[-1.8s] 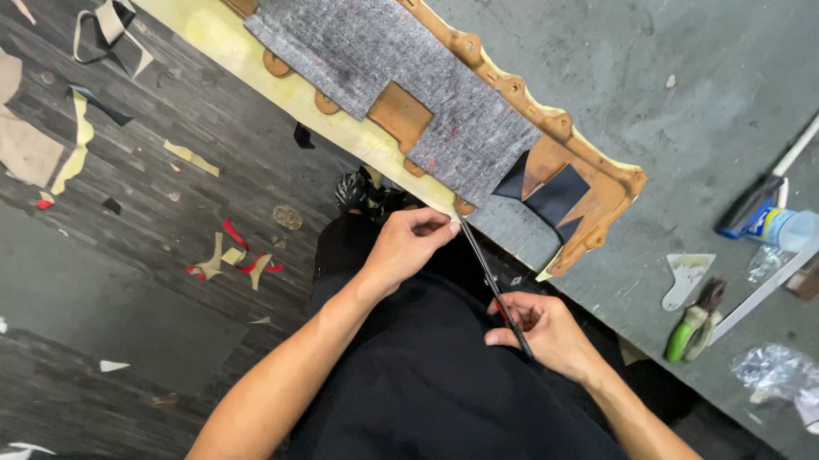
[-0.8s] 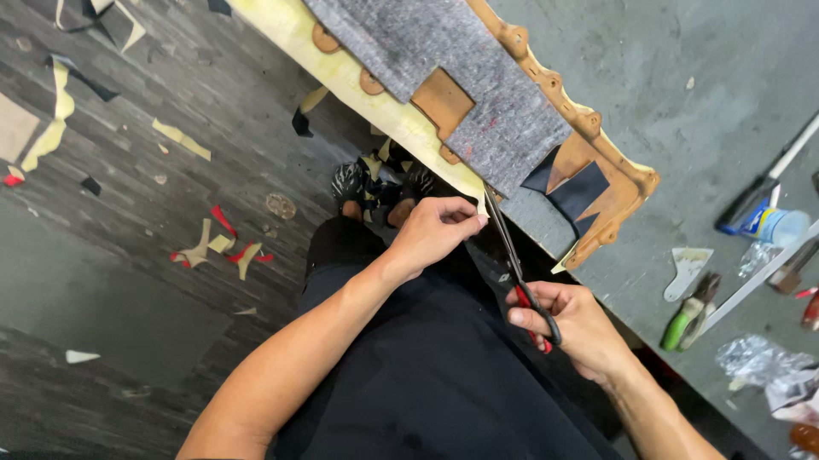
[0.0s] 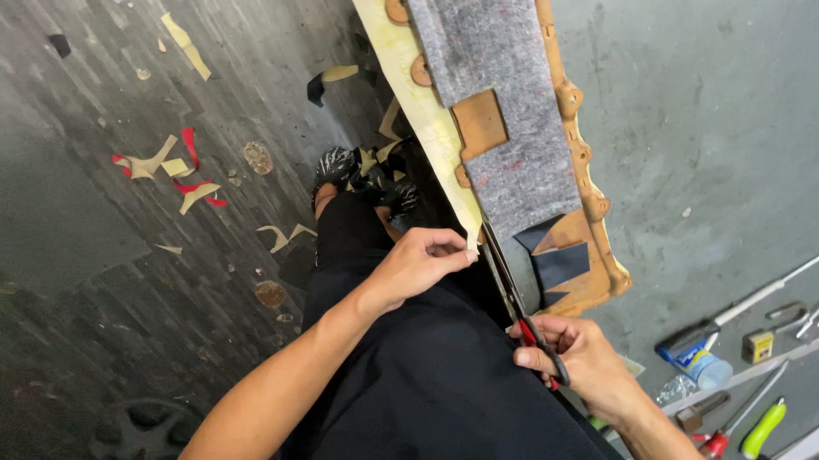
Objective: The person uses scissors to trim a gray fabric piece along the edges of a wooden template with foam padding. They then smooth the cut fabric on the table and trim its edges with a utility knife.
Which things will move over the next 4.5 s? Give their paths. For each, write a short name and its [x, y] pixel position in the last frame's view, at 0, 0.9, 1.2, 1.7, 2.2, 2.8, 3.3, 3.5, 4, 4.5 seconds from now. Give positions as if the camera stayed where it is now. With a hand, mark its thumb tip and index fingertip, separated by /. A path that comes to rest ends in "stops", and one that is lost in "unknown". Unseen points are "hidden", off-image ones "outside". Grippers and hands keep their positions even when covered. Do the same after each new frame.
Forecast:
red and black scissors: [514, 304] [514, 283] [523, 272] [547, 246] [563, 229] [512, 265] [498, 262] [496, 255] [483, 249] [466, 234]
pale yellow fabric edge strip: [422, 109] [418, 109] [411, 111] [409, 110] [414, 111] [424, 105] [429, 100] [438, 93] [443, 59] outside
left hand: [473, 254]/[472, 255] [474, 261]/[473, 264] [466, 261]/[466, 265] [461, 262]/[463, 264] [459, 261]/[462, 265] [461, 260]/[463, 263] [466, 256]/[464, 258] [466, 252]/[463, 255] [460, 240]/[455, 243] [448, 227]/[445, 228]
right hand: [516, 355]/[512, 336] [513, 340]/[514, 316] [530, 334]/[533, 311] [559, 307]/[571, 282] [584, 287]/[603, 258] [515, 322]/[517, 296] [486, 314]/[491, 294] [480, 309]/[486, 291] [458, 293]/[463, 279] [435, 273]/[442, 262]

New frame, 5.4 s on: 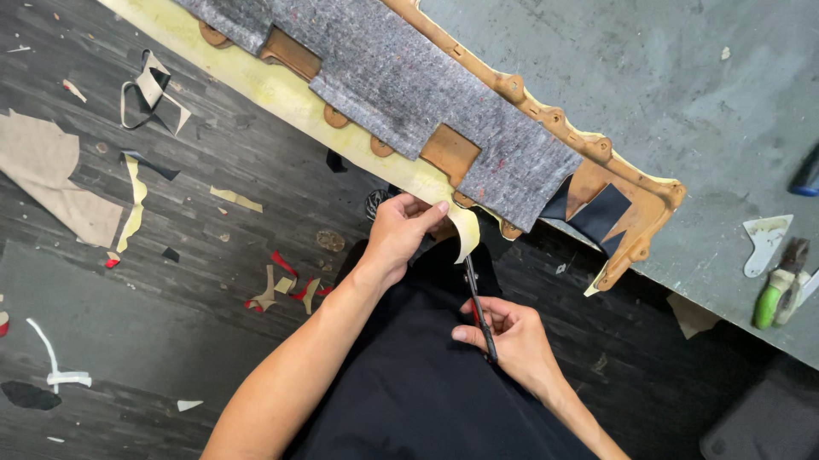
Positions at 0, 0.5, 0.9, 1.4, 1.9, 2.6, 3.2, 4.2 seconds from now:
red and black scissors: [472, 284] [469, 281] [490, 283] [500, 285] [504, 298] [507, 275] stops
pale yellow fabric edge strip: [307, 112] [303, 114] [310, 112] [327, 116] [324, 173] [340, 186] [331, 194] [324, 206]
left hand: [443, 205]/[444, 205] [442, 204]/[445, 198] [447, 206]/[451, 200] [452, 218]/[457, 212] [439, 261]/[444, 252] [444, 267]/[448, 259] [440, 277]/[400, 236] [433, 284]/[399, 219]
right hand: [455, 333]/[463, 316] [450, 329]/[458, 314] [477, 325]/[481, 309] [489, 332]/[495, 316] [512, 342]/[512, 331] [527, 323]/[527, 304] [524, 323]/[523, 304] [516, 318]/[515, 299]

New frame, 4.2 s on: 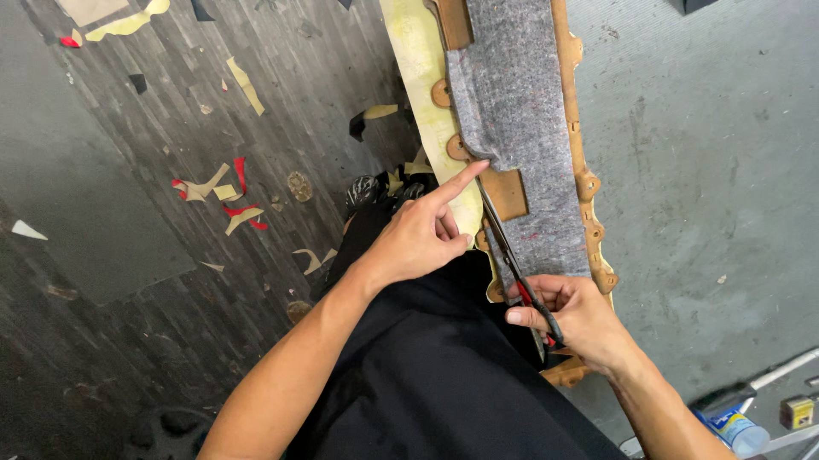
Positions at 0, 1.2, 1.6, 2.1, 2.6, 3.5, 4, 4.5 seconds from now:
red and black scissors: [517, 271] [552, 236] [563, 220] [570, 204] [544, 211] [486, 235] [486, 214] [491, 217]
pale yellow fabric edge strip: [422, 92] [420, 83] [423, 83] [425, 78] [433, 69] outside outside outside
left hand: [467, 240]/[484, 158] [474, 243]/[478, 156] [475, 242]/[463, 140] [472, 241]/[431, 132] [469, 237]/[430, 130] [469, 100]/[469, 98] [476, 43]/[473, 35] [500, 52]/[495, 37]
right hand: [511, 315]/[510, 299] [564, 285]/[559, 266] [577, 268]/[576, 246] [579, 251]/[576, 224] [551, 264]/[546, 239] [458, 286]/[470, 266] [453, 273]/[466, 249] [451, 279]/[463, 255]

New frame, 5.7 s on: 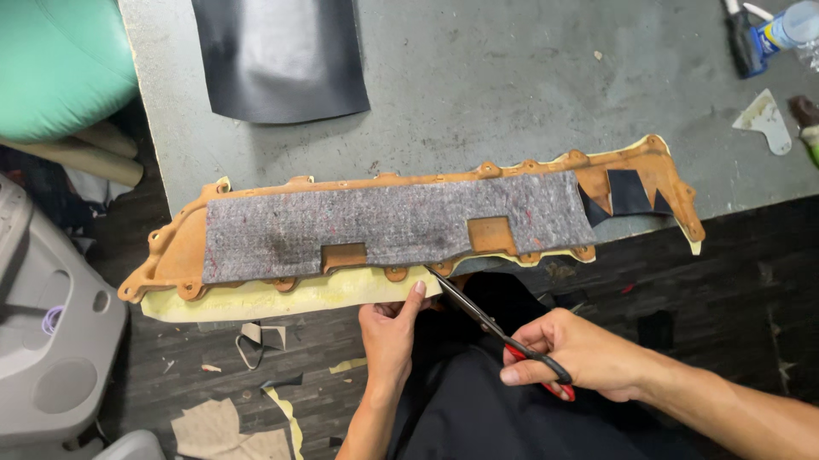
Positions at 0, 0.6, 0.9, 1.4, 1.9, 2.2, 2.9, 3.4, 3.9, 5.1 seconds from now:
red and black scissors: [494, 328] [476, 315] [482, 289] [481, 232] [463, 202] [444, 185] [443, 178] [432, 179] [449, 212] [378, 377]
pale yellow fabric edge strip: [294, 299] [275, 353] [276, 323] [277, 295] [277, 281] [272, 279] [279, 281] [277, 280] [278, 285] [212, 355]
left hand: [419, 284]/[414, 278] [393, 330]/[386, 322] [394, 308]/[391, 299] [398, 275]/[394, 268] [399, 268]/[395, 259] [397, 266]/[393, 258] [401, 265]/[396, 258] [402, 267]/[395, 258] [404, 272]/[398, 263] [297, 356]/[296, 344]
right hand: [506, 378]/[514, 373] [499, 346]/[515, 341] [507, 319]/[521, 312] [512, 252]/[508, 248] [500, 211]/[495, 209] [479, 187]/[485, 183] [480, 171]/[480, 168] [472, 176]/[468, 164] [490, 220]/[480, 216] [392, 433]/[400, 404]

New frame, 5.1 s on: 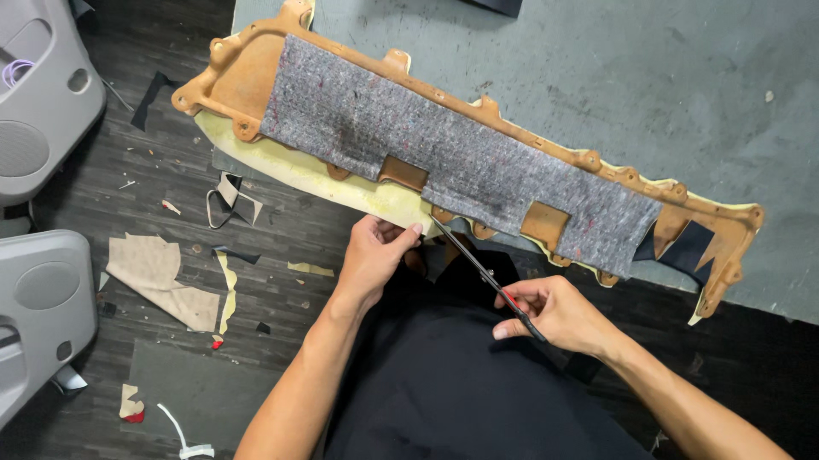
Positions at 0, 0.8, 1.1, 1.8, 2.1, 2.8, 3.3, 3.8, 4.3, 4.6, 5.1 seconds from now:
red and black scissors: [491, 281] [436, 294] [447, 286] [576, 190] [581, 180] [581, 164] [577, 149] [566, 144] [545, 131] [541, 114] [536, 116]
pale yellow fabric edge strip: [326, 184] [291, 156] [287, 162] [360, 120] [367, 116] [383, 115] [393, 122] [388, 121] stops
left hand: [419, 226]/[416, 212] [405, 215]/[405, 201] [407, 211]/[408, 197] [475, 175]/[470, 161] [479, 169]/[472, 153] [492, 178]/[487, 157] [502, 182]/[496, 159] stops
right hand: [498, 337]/[501, 314] [420, 339]/[427, 328] [437, 323]/[441, 320] [599, 227]/[590, 222] [607, 216]/[604, 212] [614, 204]/[602, 196] [624, 187]/[602, 177] [603, 187]/[589, 175] [586, 169]/[568, 158] [589, 153]/[571, 142] [583, 155]/[565, 139]

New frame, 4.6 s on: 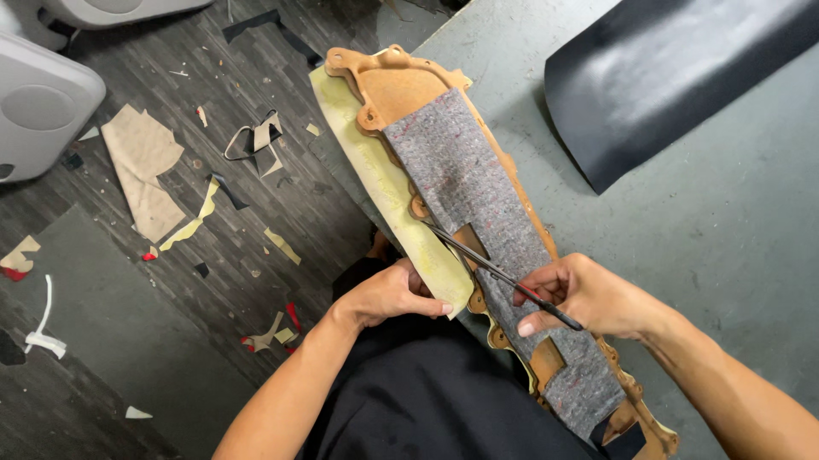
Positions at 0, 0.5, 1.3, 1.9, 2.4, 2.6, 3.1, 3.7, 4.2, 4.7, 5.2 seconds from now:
red and black scissors: [504, 276] [500, 276] [473, 263] [418, 277] [369, 253] [371, 261] [378, 263] [402, 266] [414, 256] [427, 239] [415, 236]
pale yellow fabric edge strip: [389, 198] [386, 197] [367, 182] [335, 160] [297, 121] [304, 126] [329, 148] [332, 152] [330, 153] [326, 154] [321, 156]
tan template panel with gray felt padding: [512, 249] [512, 249] [497, 249] [477, 241] [430, 215] [426, 223] [457, 238] [450, 241] [443, 234] [429, 231] [428, 226]
left hand: [445, 309]/[458, 276] [450, 309]/[459, 284] [403, 229]/[410, 223] [378, 220]/[400, 209] [341, 200]/[375, 192] [338, 190]/[371, 187] [362, 188]/[375, 209] [360, 196]/[384, 209] [360, 197]/[386, 207] [353, 199]/[380, 210] [349, 200]/[379, 213]
right hand: [520, 334]/[514, 308] [515, 333]/[512, 304] [485, 316]/[494, 292] [407, 319]/[414, 308] [349, 299]/[361, 294] [348, 305]/[361, 299] [353, 304]/[367, 296] [390, 304]/[398, 304] [412, 297]/[420, 291] [434, 287]/[437, 272] [415, 286]/[420, 264]

